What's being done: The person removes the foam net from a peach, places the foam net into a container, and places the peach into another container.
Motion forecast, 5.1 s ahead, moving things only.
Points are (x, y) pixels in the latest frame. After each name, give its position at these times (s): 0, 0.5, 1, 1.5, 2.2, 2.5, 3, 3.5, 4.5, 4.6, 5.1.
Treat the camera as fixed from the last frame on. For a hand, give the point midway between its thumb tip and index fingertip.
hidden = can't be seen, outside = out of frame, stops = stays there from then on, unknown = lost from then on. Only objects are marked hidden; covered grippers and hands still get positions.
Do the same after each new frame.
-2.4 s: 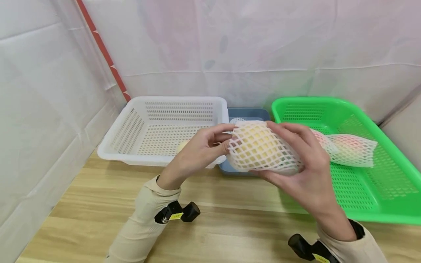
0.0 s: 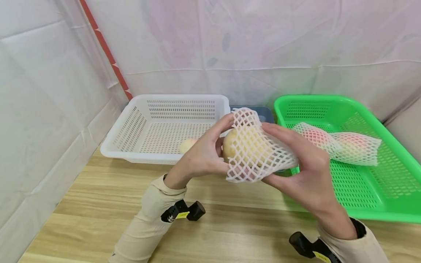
yellow peach: (247, 147) (239, 144) (236, 142) (231, 140) (221, 134) (217, 132) (221, 133) (222, 134) stops
white foam net: (259, 148) (259, 144) (256, 144) (260, 143) (265, 140) (268, 139) (275, 127) (272, 129) (260, 139) (259, 137) (258, 135)
left hand: (253, 145) (246, 141) (242, 140) (240, 139) (236, 133) (233, 130) (235, 131) (237, 132) (238, 135) stops
right hand: (270, 150) (279, 151) (290, 152) (301, 146) (304, 141) (304, 136) (314, 128) (297, 135) (264, 159) (263, 162) (264, 155)

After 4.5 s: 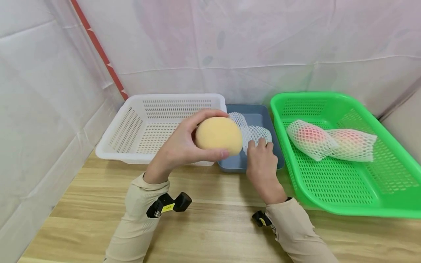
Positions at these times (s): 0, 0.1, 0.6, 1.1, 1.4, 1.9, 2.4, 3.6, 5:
yellow peach: (219, 137) (220, 137) (219, 137) (217, 136) (215, 134) (213, 134) (210, 135) (190, 127) (141, 143)
left hand: (234, 135) (235, 136) (234, 136) (233, 135) (230, 133) (228, 132) (227, 134) (204, 124) (151, 142)
right hand: (261, 158) (260, 162) (261, 154) (255, 138) (245, 137) (238, 144) stops

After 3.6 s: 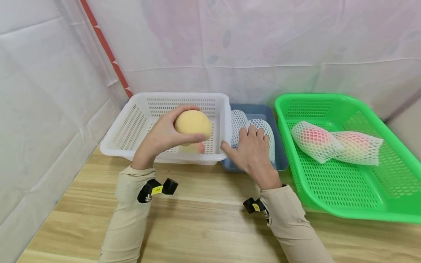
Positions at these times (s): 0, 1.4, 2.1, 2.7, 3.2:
yellow peach: (193, 126) (145, 141) (147, 142) (147, 144) hidden
left hand: (208, 123) (155, 140) (160, 141) (160, 136) (175, 120)

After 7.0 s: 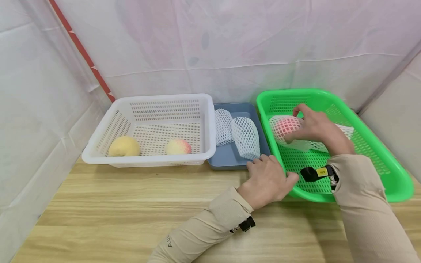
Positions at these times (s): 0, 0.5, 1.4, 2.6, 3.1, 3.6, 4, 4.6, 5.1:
red-pink peach: (288, 129) (290, 126) (292, 125) (241, 190) (248, 180) (246, 179) (244, 180) (244, 168) (241, 153)
white foam net: (289, 131) (289, 126) (290, 122) (237, 189) (243, 180) (242, 180) (239, 179) (240, 167) (239, 153)
left hand: (289, 174) (281, 156) (259, 137) (215, 184) (214, 183) (216, 183) (224, 187) (234, 163) (231, 145)
right hand: (298, 127) (301, 123) (305, 123) (254, 195) (252, 188) (251, 185) (250, 183) (251, 169) (249, 153)

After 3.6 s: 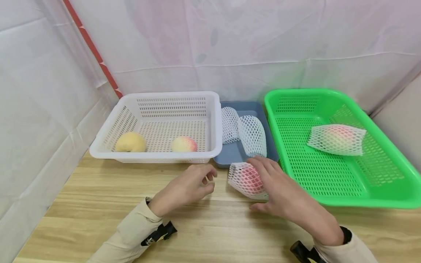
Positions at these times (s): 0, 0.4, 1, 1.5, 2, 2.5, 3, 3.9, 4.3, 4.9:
red-pink peach: (251, 180) (250, 180) (250, 168) (248, 153) (248, 156) (237, 154) (233, 153) stops
white foam net: (247, 180) (244, 179) (246, 167) (245, 153) (247, 156) (246, 155) (243, 153) (238, 151) stops
left hand: (220, 183) (229, 186) (239, 163) (238, 145) (247, 155) (249, 155) (247, 152) (238, 148) stops
right hand: (256, 185) (256, 183) (257, 170) (256, 153) (251, 157) (248, 155) (249, 153) (247, 152) (247, 153) (241, 157)

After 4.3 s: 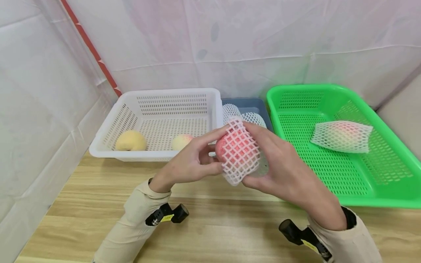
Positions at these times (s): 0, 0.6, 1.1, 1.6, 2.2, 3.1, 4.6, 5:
red-pink peach: (235, 150) (233, 150) (230, 148) (218, 137) (211, 133) (208, 132) (201, 127) (199, 127)
white foam net: (240, 151) (240, 153) (237, 151) (233, 142) (238, 136) (239, 133) (249, 128) (242, 129)
left hand: (236, 146) (239, 145) (233, 142) (220, 132) (217, 128) (214, 125) (206, 121) (203, 119)
right hand: (249, 152) (243, 156) (245, 152) (251, 144) (263, 136) (267, 136) (274, 131) (268, 136)

